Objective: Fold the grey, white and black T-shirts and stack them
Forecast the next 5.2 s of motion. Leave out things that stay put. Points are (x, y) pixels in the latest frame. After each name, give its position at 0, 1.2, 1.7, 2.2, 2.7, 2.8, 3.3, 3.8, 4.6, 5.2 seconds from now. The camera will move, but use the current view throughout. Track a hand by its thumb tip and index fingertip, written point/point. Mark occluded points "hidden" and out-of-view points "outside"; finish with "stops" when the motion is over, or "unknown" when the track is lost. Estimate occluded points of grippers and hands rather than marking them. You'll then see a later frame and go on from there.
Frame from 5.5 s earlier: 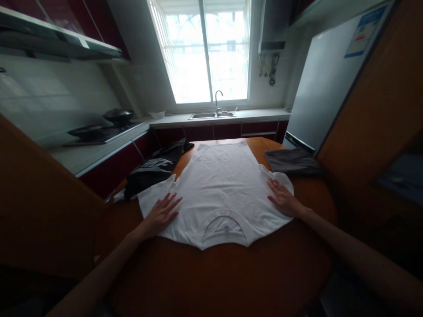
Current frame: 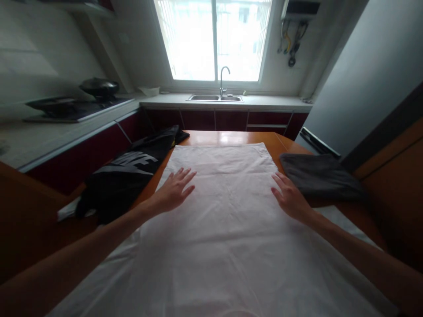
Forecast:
white T-shirt: (225, 225) (221, 248) (223, 232) (224, 237) (225, 227) (225, 229) (226, 244) (225, 254) (231, 257) (235, 244)
left hand: (192, 186)/(194, 173) (155, 237)/(157, 212) (181, 185)/(173, 175) (195, 154)/(191, 149) (215, 180)/(213, 167) (219, 214)/(221, 193) outside outside outside outside
right hand: (273, 187)/(271, 176) (289, 224)/(289, 206) (263, 181)/(268, 172) (256, 153)/(264, 149) (241, 173)/(242, 162) (237, 201)/(236, 184) outside/(246, 282) outside/(250, 284) outside/(253, 280) outside/(253, 281)

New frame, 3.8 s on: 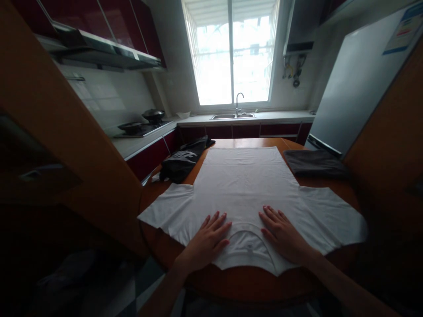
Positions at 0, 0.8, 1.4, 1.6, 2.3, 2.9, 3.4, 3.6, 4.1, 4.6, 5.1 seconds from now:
left hand: (229, 241)/(234, 224) (229, 242)/(232, 227) (211, 220)/(216, 211) (190, 207)/(194, 200) (158, 211)/(149, 208) (154, 211)/(149, 213) (158, 200)/(155, 201) (177, 186)/(175, 187) (218, 193)/(218, 192) (208, 184)/(208, 184) (209, 183)/(208, 183)
right hand: (264, 229)/(259, 213) (266, 231)/(261, 216) (266, 232)/(262, 217) (266, 234)/(262, 218) (267, 236)/(262, 220) (266, 234)/(262, 218) (267, 234)/(262, 218) (267, 233)/(262, 218) (266, 232)/(262, 218) (233, 217)/(226, 215) (230, 205)/(224, 208)

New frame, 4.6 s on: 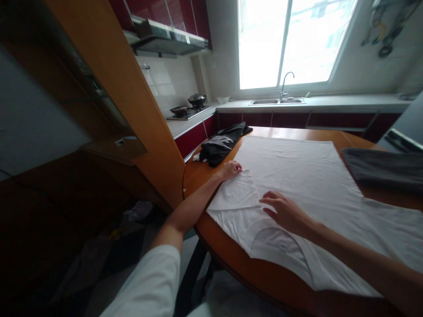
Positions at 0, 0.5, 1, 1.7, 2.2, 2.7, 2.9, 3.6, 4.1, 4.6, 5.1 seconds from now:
white T-shirt: (290, 187) (288, 186) (289, 186) (288, 186) (288, 187) (288, 186) (287, 187) (285, 188) (284, 187) (282, 184) (275, 180)
left hand: (241, 171)/(241, 171) (242, 169)/(241, 170) (239, 164)/(242, 164) (241, 180)/(242, 171) (232, 196)/(236, 185) (226, 203)/(232, 189) (230, 186)/(233, 174) (248, 175)/(251, 168) (246, 171)/(247, 165) (248, 172)/(250, 165) (249, 175)/(251, 167)
right hand: (265, 209)/(258, 205) (264, 196)/(256, 198) (256, 203)/(252, 201) (254, 206)/(248, 200) (254, 206)/(247, 199) (255, 206)/(247, 195) (254, 206)/(247, 197) (253, 205)/(247, 196) (253, 205)/(247, 196) (253, 204)/(249, 196) (292, 180)/(285, 173)

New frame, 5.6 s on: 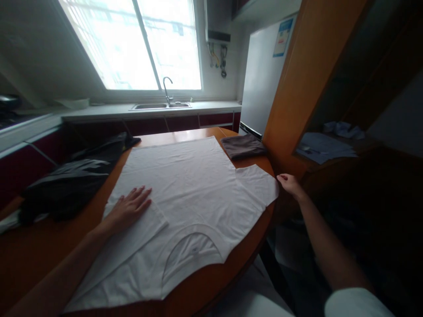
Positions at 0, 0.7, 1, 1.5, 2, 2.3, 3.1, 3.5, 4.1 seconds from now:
left hand: (147, 200)/(150, 190) (148, 200)/(150, 191) (149, 201)/(151, 191) (148, 201)/(151, 191) (148, 200)/(151, 190) (149, 201)/(151, 191) (207, 206)/(209, 208) (210, 193)/(214, 193) (212, 173)/(212, 171)
right hand: (277, 176)/(276, 177) (228, 163)/(229, 164) (219, 162)/(219, 162) (236, 185)/(228, 178) (241, 171)/(237, 162) (226, 173)/(224, 166) (234, 169)/(232, 168) (235, 164)/(231, 163) (223, 177)/(223, 169)

